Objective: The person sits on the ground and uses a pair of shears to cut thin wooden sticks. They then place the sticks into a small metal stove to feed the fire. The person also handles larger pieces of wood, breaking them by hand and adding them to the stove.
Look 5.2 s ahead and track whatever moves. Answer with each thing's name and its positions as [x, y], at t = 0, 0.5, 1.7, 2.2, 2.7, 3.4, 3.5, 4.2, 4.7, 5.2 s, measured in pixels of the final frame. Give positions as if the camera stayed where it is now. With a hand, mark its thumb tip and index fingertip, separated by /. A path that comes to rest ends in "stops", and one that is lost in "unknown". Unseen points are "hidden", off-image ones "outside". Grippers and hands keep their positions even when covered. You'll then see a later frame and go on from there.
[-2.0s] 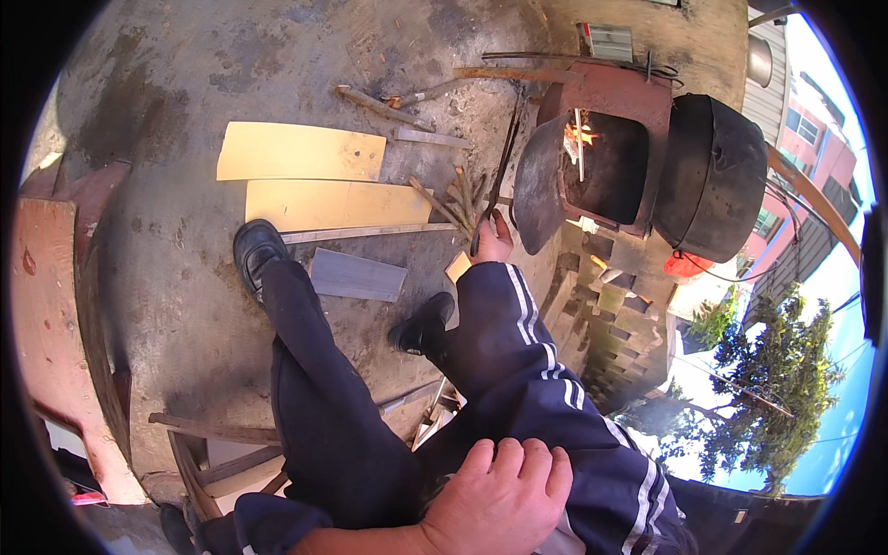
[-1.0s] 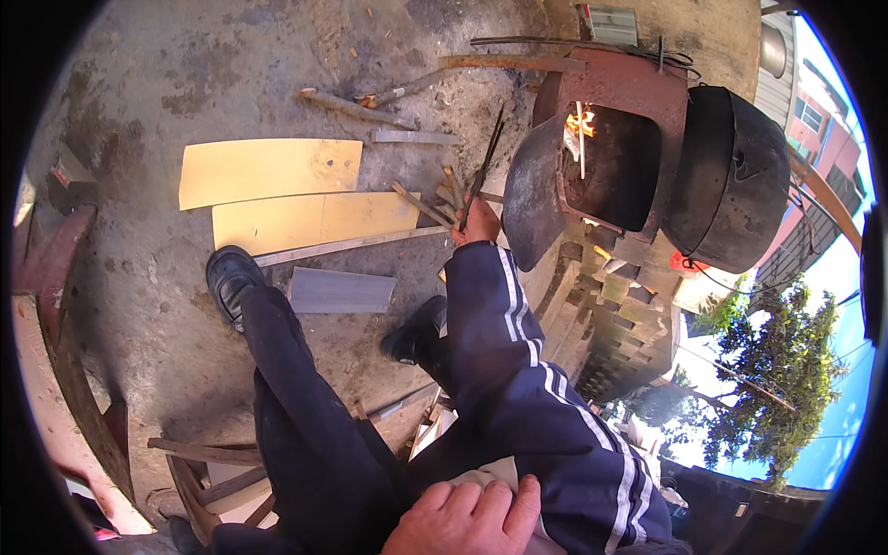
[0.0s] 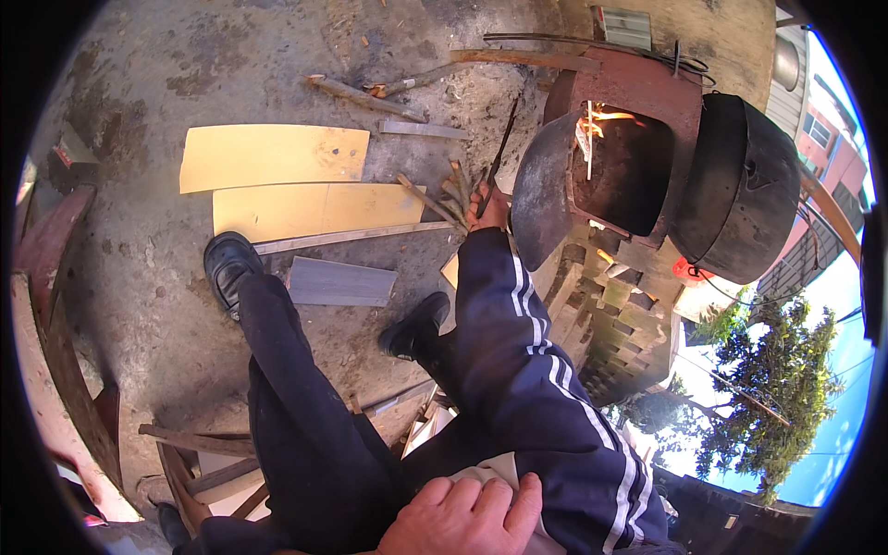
long black iron tongs: [497, 161] [490, 216] [500, 232] [491, 188] [477, 241] [470, 353] [483, 382] [586, 403] [615, 325] [558, 422]
left hand: [518, 511]/[528, 481] [524, 518]/[532, 491] [510, 541]/[508, 524] [507, 538]/[512, 511] [509, 539]/[511, 519] [450, 489]/[452, 479] [436, 475]/[438, 466] [393, 448]/[397, 432] [420, 429]/[420, 412] [415, 438]/[415, 410]
right hand: [484, 181]/[482, 184] [470, 257]/[475, 248] [470, 283]/[489, 270] [470, 216]/[478, 210] [478, 290]/[463, 271] [481, 426]/[465, 400] [490, 450]/[473, 423] [555, 400]/[544, 377] [583, 316]/[567, 295] [541, 454]/[527, 428]

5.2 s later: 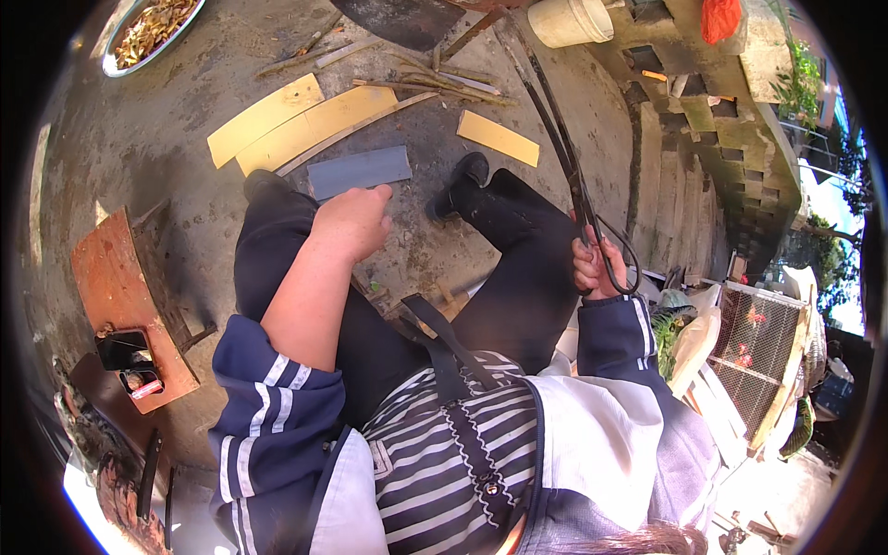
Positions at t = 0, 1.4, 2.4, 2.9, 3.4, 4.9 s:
long black iron tongs: [569, 166] [517, 238] [494, 236] [417, 202] [420, 165] [420, 165]
long thin wooden strip: [354, 128] [405, 114] [276, 116] [324, 144] [369, 130] [302, 112]
left hand: [386, 222]/[383, 199] [309, 185]/[289, 147] [277, 127]/[271, 125] [321, 176]/[310, 163] [338, 163]/[333, 150] [276, 73]/[293, 65]
right hand: [601, 237]/[572, 213] [575, 326]/[540, 300] [528, 300]/[517, 282] [406, 267]/[415, 244] [464, 130]/[472, 101] [360, 181]/[351, 169]

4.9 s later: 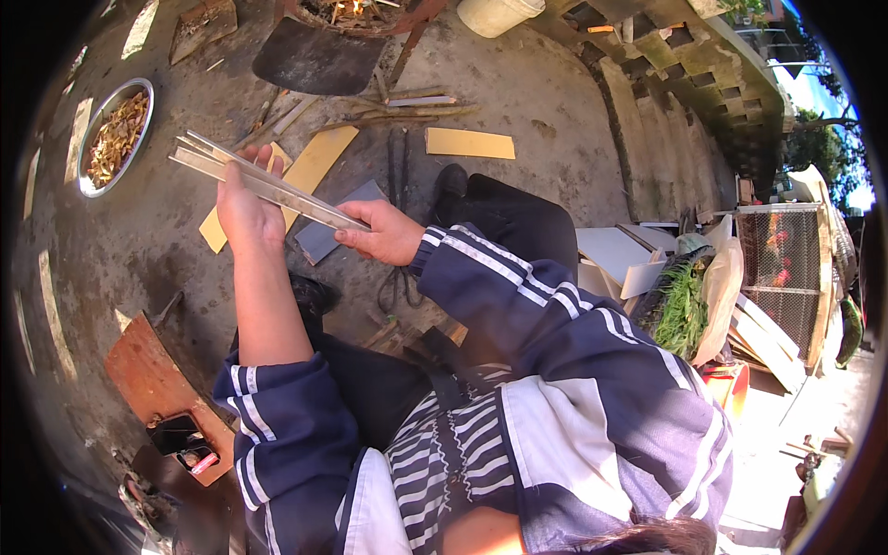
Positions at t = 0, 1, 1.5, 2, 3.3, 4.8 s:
long thin wooden strip: [271, 185] outside hidden hidden hidden hidden
short grey wooden slat: [294, 114] [294, 114] [294, 114] [294, 114] [294, 114] [267, 163]
left hand: [228, 166]/[241, 153] [318, 125]/[298, 121] [328, 117]/[309, 109] [373, 136]/[357, 119] [360, 147]/[353, 125] [328, 195]/[321, 159]
right hand: [331, 236]/[323, 227] outside [366, 102]/[358, 117] [373, 260]/[367, 253] [330, 175]/[327, 165] [318, 162]/[321, 147]

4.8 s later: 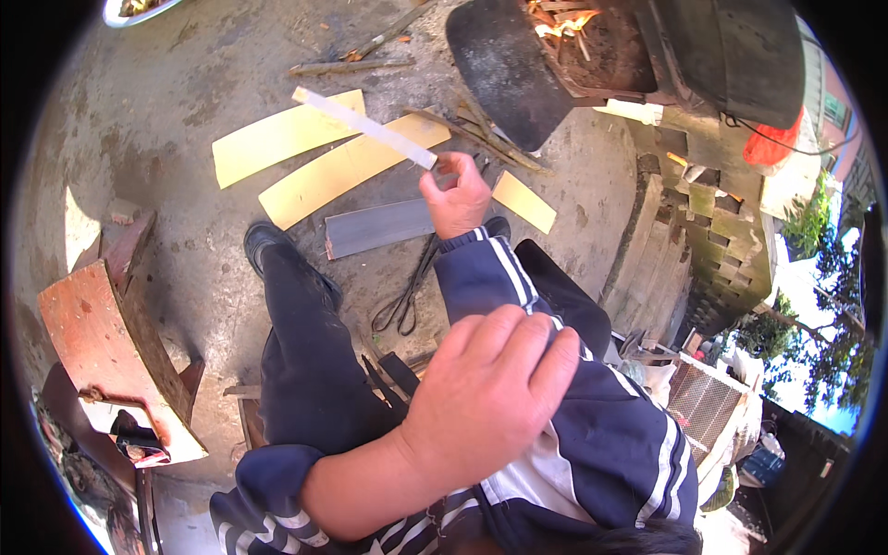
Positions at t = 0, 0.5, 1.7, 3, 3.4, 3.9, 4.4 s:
short grey wooden slat: [366, 128] [457, 154] [570, 17] hidden hidden hidden hidden
blue-grey board: [379, 228] [379, 228] [379, 228] [379, 228] [405, 219] [418, 201] [503, 246]
left hand: [540, 371]/[562, 334] [530, 318]/[536, 300] [511, 302]/[528, 271] [504, 354]/[510, 332] [498, 342]/[505, 309] [495, 337]/[504, 302] [485, 307]/[495, 269]
right hand: [427, 173]/[441, 158] [537, 232]/[534, 222] [615, 53]/[602, 47] [390, 245]/[384, 252] [344, 231]/[342, 239] [365, 205]/[357, 211] [445, 264]/[443, 263]

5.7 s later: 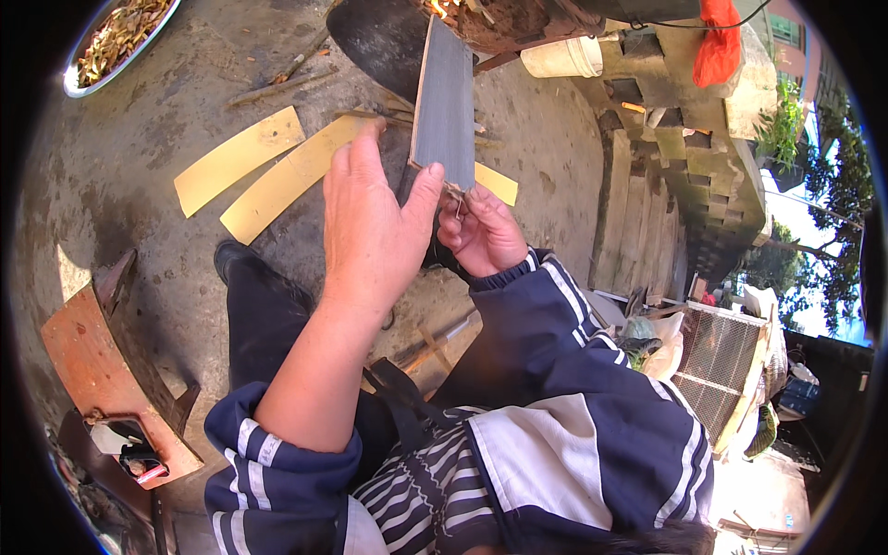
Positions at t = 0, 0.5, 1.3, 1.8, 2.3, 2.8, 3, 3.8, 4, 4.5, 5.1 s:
blue-grey board: [445, 105] outside hidden hidden hidden hidden hidden hidden hidden hidden hidden
long yellow board: [289, 179] [289, 179] [289, 179] [289, 179] [296, 170] [288, 164] [281, 163] [304, 177] [266, 155] [379, 99] [551, 262]
left hand: [426, 174]/[392, 132] [423, 186]/[405, 108] [419, 192]/[425, 118] [448, 240]/[455, 193] [393, 217]/[382, 172] [374, 217]/[363, 173] [373, 219]/[361, 174] [380, 224]/[370, 169] [380, 220]/[372, 167] [260, 145]/[235, 106] [340, 238]/[340, 217]
right hand: [476, 188]/[456, 184] [467, 20]/[458, 21] [441, 77]/[414, 71] [322, 242]/[319, 244] [287, 206]/[285, 211] [286, 196]/[293, 190] [278, 181]/[265, 164] [288, 184]/[282, 183] [285, 155]/[280, 149] [475, 71]/[471, 66] [610, 229]/[598, 210]

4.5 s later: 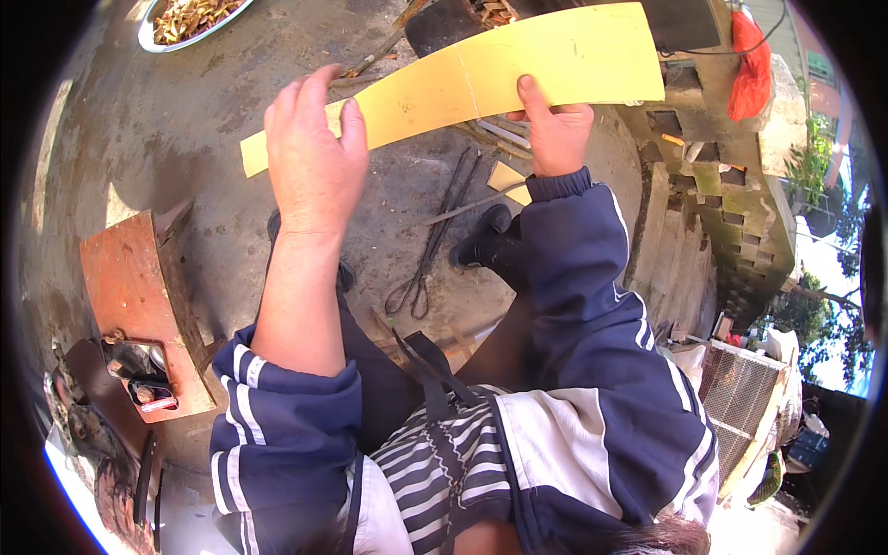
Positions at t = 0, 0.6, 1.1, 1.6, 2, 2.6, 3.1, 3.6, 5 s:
long yellow board: [451, 86] [581, 244] [566, 274] [570, 265] [561, 272] [547, 252] [561, 245] [541, 257] [552, 285]
left hand: [351, 109]/[335, 76] [403, 195]/[401, 184] [386, 222]/[407, 218] [384, 216]/[404, 207] [386, 213]/[407, 205] [374, 202]/[397, 197] [383, 200]/[408, 196] [430, 221]/[422, 200] [463, 261]/[480, 246]
right hand: [521, 78]/[518, 75] [631, 227]/[622, 210] [619, 243]/[605, 229] [629, 242]/[619, 227] [590, 243]/[588, 251] [558, 249]/[521, 282] [545, 277]/[564, 228] [526, 242]/[510, 227] [525, 239]/[514, 252]

